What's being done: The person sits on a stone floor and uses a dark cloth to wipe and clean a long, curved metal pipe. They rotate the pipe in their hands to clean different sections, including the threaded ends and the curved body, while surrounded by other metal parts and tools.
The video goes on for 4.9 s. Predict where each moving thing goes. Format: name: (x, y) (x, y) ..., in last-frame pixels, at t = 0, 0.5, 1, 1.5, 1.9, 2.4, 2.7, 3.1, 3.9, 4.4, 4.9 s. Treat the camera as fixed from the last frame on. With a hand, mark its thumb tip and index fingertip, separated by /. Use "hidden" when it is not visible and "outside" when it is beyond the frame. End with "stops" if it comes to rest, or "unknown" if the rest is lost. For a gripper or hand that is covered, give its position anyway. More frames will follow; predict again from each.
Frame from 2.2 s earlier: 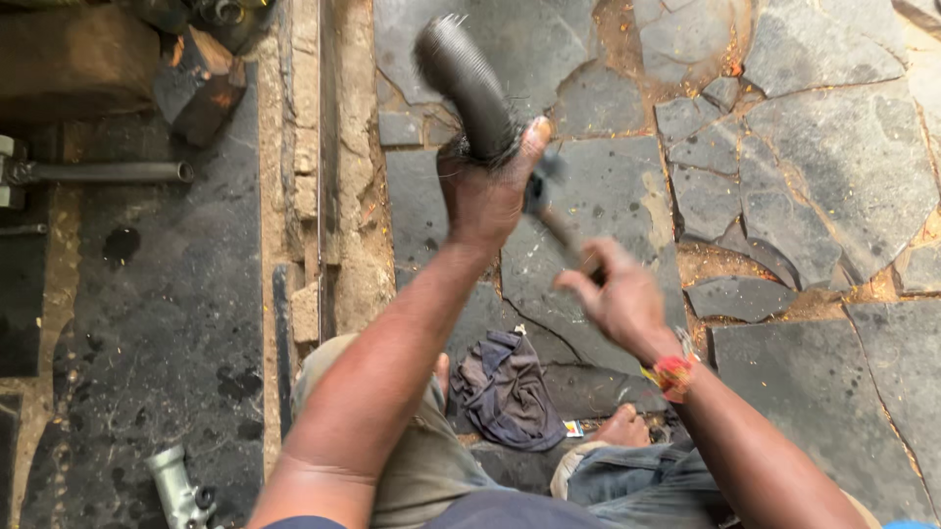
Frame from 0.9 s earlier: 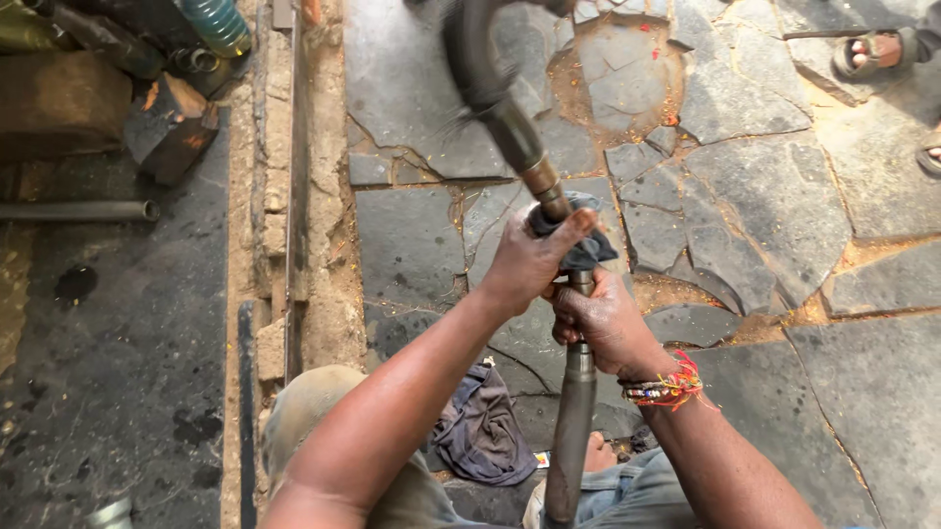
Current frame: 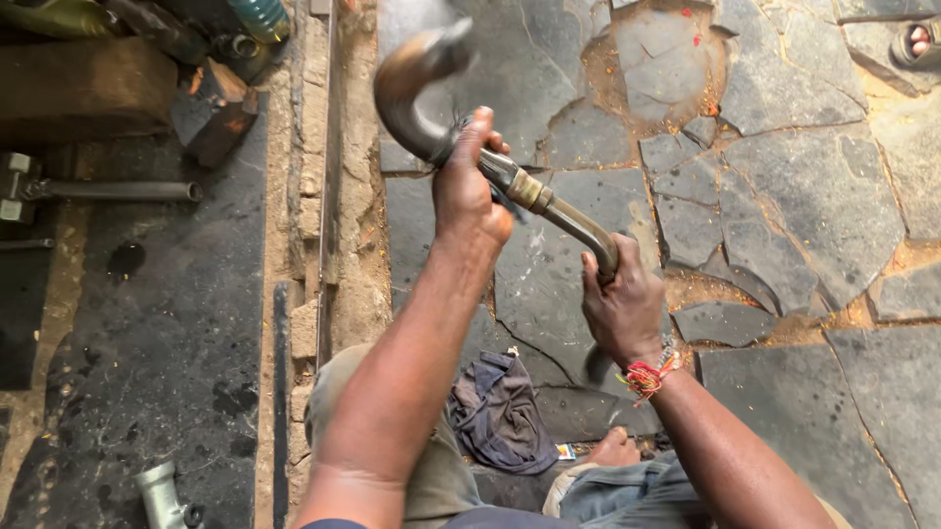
long curved metal pipe: (585, 231) (575, 247) (574, 244) (564, 251) (574, 232) (570, 241) (538, 228) (549, 239) (534, 246) (580, 253) (571, 272)
dark blue-grey wiping cloth: (493, 173) (563, 173) (539, 198) (560, 207) (546, 185) (555, 195) (510, 187) (520, 175) (501, 181) (549, 206) (564, 264)
left hand: (484, 118)/(478, 125) (573, 194)/(573, 192) (557, 188)/(563, 193) (563, 184)/(560, 177) (532, 149)/(538, 158) (559, 169)/(562, 169) (485, 141)/(492, 160) (550, 158)/(541, 178) (490, 136)/(497, 146) (533, 162)/(539, 166) (568, 239)/(570, 235)
right hand: (585, 254)/(606, 242) (559, 307)/(557, 297) (562, 300)/(560, 288) (542, 290)/(543, 296) (560, 261)/(584, 246) (553, 256)/(567, 246) (539, 258)/(559, 226) (569, 276)/(576, 259) (608, 250)/(631, 257) (633, 276)/(620, 259) (560, 322)/(581, 324)

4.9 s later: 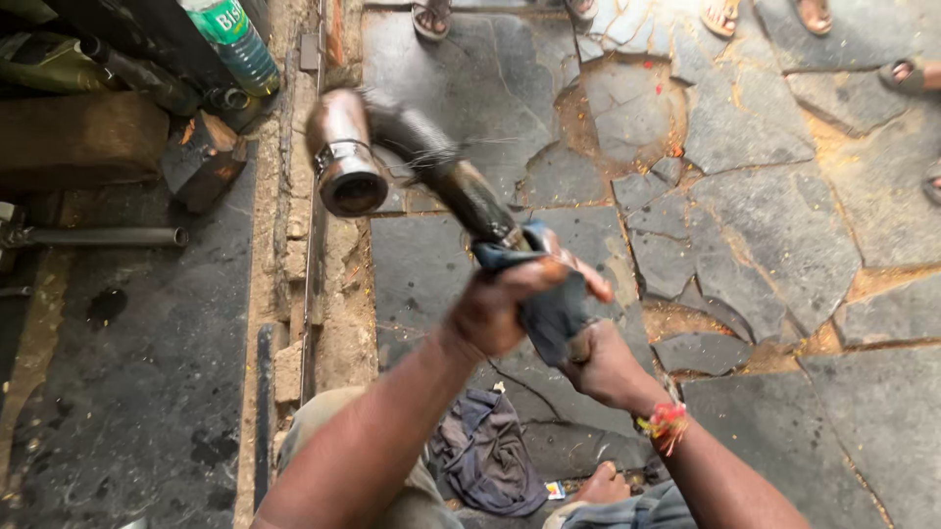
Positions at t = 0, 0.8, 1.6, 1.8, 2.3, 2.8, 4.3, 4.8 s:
long curved metal pipe: (551, 301) (552, 298) (562, 287) (525, 301) (556, 303) (550, 308) (536, 246) (573, 175)
dark blue-grey wiping cloth: (544, 294) (529, 271) (519, 231) (506, 243) (503, 229) (520, 250) (542, 237) (465, 221)
left hand: (547, 270)/(549, 266) (530, 231)/(542, 251) (469, 190)/(525, 199) (490, 189)/(508, 200) (454, 175)/(482, 196) (507, 209)/(523, 217) (509, 186)/(547, 207) (500, 214)/(493, 210)
right hand: (543, 351)/(563, 353) (530, 356)/(556, 358) (556, 384)/(573, 382) (559, 329)/(553, 335) (542, 403)/(565, 400) (550, 364)/(579, 381) (564, 323)/(591, 317) (591, 320)/(609, 311)

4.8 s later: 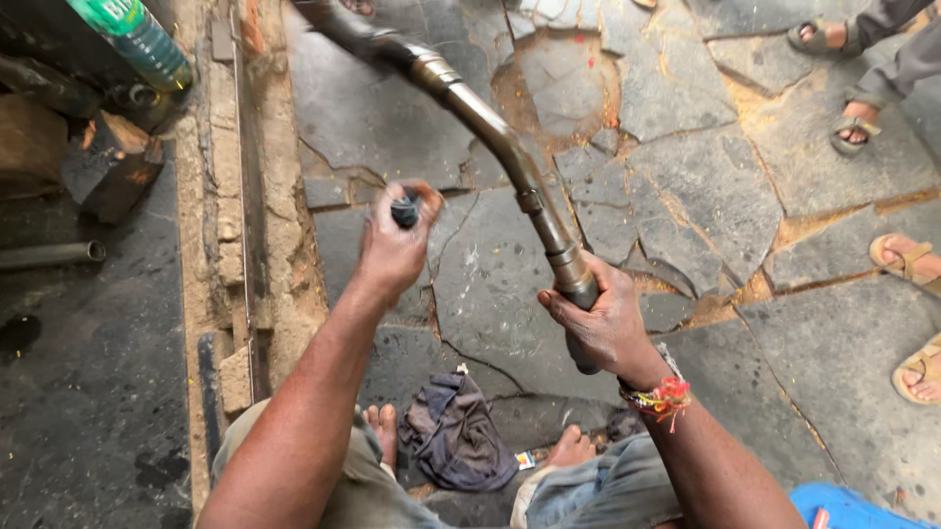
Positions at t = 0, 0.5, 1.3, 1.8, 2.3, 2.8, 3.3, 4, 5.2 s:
long curved metal pipe: (507, 150) (491, 180) (469, 190) (434, 206) (448, 212) (495, 201) (589, 232) (582, 314) (545, 312)
dark blue-grey wiping cloth: (404, 210) (523, 260) (489, 241) (485, 261) (504, 268) (516, 253) (509, 321) (493, 341) (407, 230)
left hand: (439, 198)/(433, 195) (528, 219)/(515, 224) (456, 206)/(496, 197) (488, 204)/(472, 201) (509, 213)/(497, 208) (516, 234)/(518, 239) (534, 348)/(522, 340) (495, 352)/(520, 315) (445, 253)/(448, 258)
right hand: (542, 295)/(559, 284) (541, 277)/(558, 266) (491, 315)/(502, 297) (498, 292)/(509, 286) (496, 296)/(508, 283) (494, 309)/(502, 315) (578, 263)/(577, 245) (546, 323)/(552, 317) (552, 334)/(554, 335)

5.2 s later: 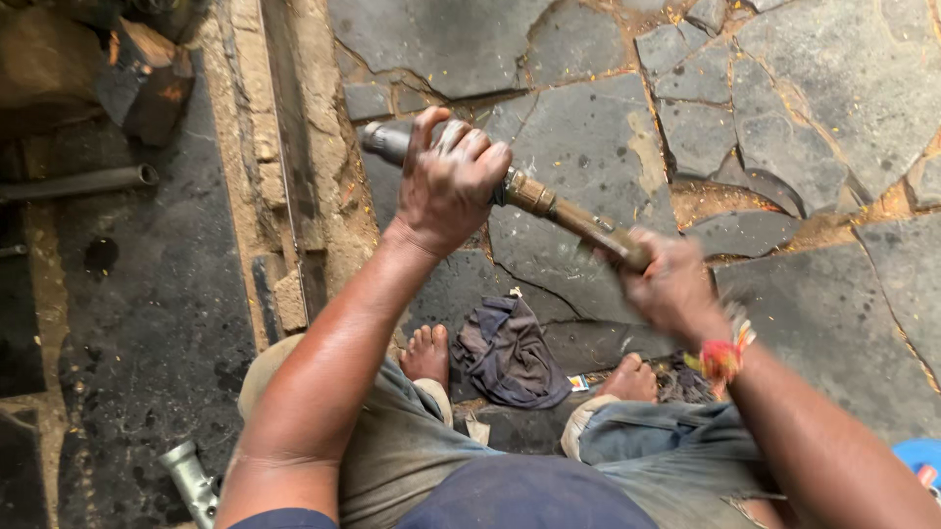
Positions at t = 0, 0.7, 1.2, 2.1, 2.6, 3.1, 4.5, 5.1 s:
long curved metal pipe: (603, 235) (582, 268) (591, 246) (573, 264) (626, 230) (668, 198) (622, 223) (549, 271)
dark blue-grey wiping cloth: (448, 140) (417, 98) (496, 170) (448, 120) (548, 275) (596, 203) (500, 120) (456, 130)
left hand: (491, 167)/(494, 172) (477, 134)/(491, 113) (497, 127)/(503, 151) (389, 74)/(458, 64) (574, 207)/(594, 156) (559, 210)/(564, 167) (498, 114)/(490, 114) (432, 93)/(461, 98)
right hand: (610, 260)/(612, 260) (569, 283)/(572, 291) (565, 253)/(585, 249) (556, 275)/(569, 260) (584, 215)/(601, 206) (617, 207)/(645, 187) (582, 223)/(601, 214) (528, 298)/(540, 276)

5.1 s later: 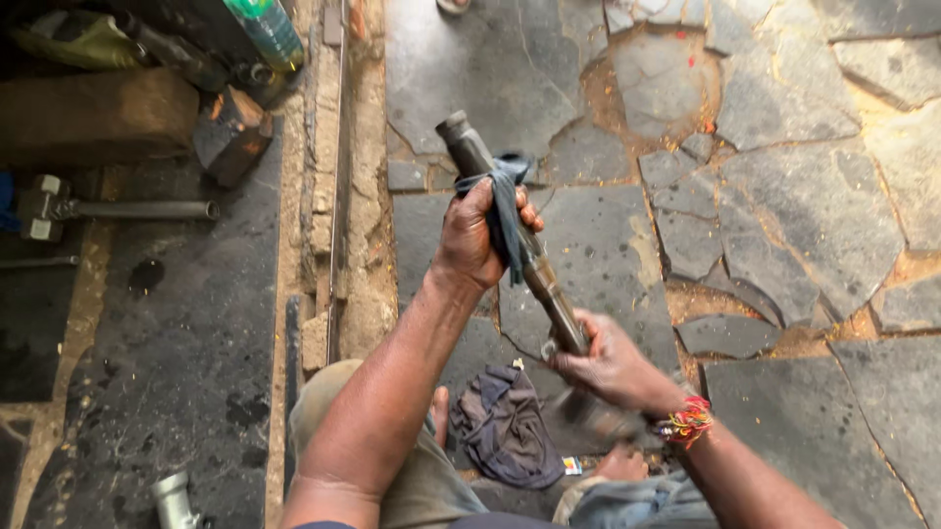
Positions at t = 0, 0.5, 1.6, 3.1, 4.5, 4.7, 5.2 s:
long curved metal pipe: (570, 335) (581, 330) (606, 354) (580, 325) (557, 338) (559, 336) (575, 329)
dark blue-grey wiping cloth: (503, 203) (479, 203) (513, 230) (592, 233) (483, 174) (482, 134) (468, 130)
left hand: (488, 171)/(510, 178) (472, 153)/(479, 164) (514, 199)/(518, 212) (580, 218)/(589, 209) (485, 156)/(488, 163) (462, 121)/(481, 147) (457, 131)/(474, 143)
right hand: (546, 359)/(559, 341) (565, 330)/(586, 322) (597, 342)/(604, 331) (571, 338)/(568, 347) (552, 303)/(527, 325) (550, 305)/(527, 325) (560, 299)/(540, 312)

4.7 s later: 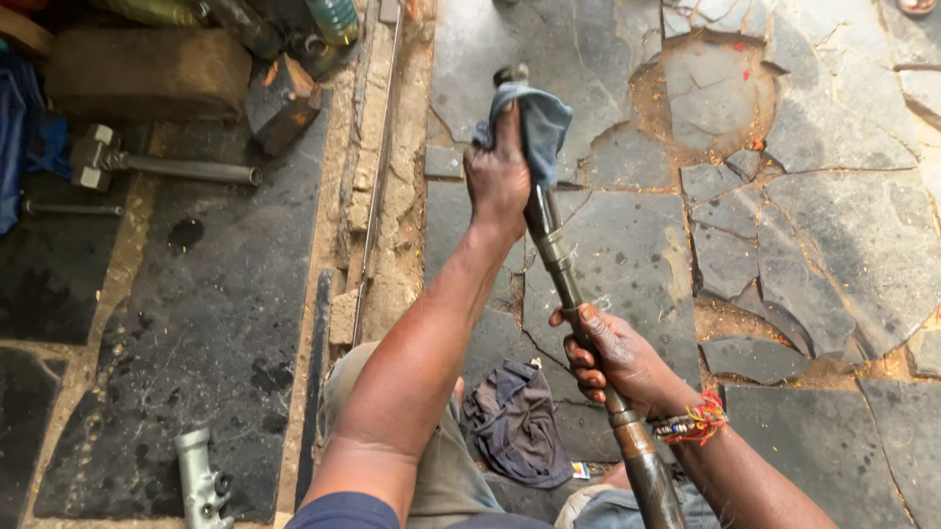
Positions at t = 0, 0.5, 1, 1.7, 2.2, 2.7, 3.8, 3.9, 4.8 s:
long curved metal pipe: (588, 341) (605, 336) (619, 313) (653, 278) (650, 307) (642, 316) (653, 266) (652, 273) (635, 252)
dark blue-grey wiping cloth: (534, 128) (520, 122) (464, 137) (492, 148) (512, 163) (515, 143) (587, 235) (599, 244) (591, 206)
left hand: (516, 112)/(531, 141) (510, 121)/(524, 136) (465, 121)/(467, 136) (475, 120)/(487, 118) (485, 116)/(505, 131) (480, 108)/(511, 112) (597, 260)/(608, 249) (598, 259)/(617, 242) (604, 223)/(589, 225)
right hand: (583, 308)/(555, 325) (592, 304)/(568, 314) (596, 298)/(596, 292) (629, 262)/(635, 243) (628, 310)/(652, 275) (630, 302)/(602, 315) (670, 308)/(683, 290) (662, 310)/(677, 297) (627, 301)/(647, 302)

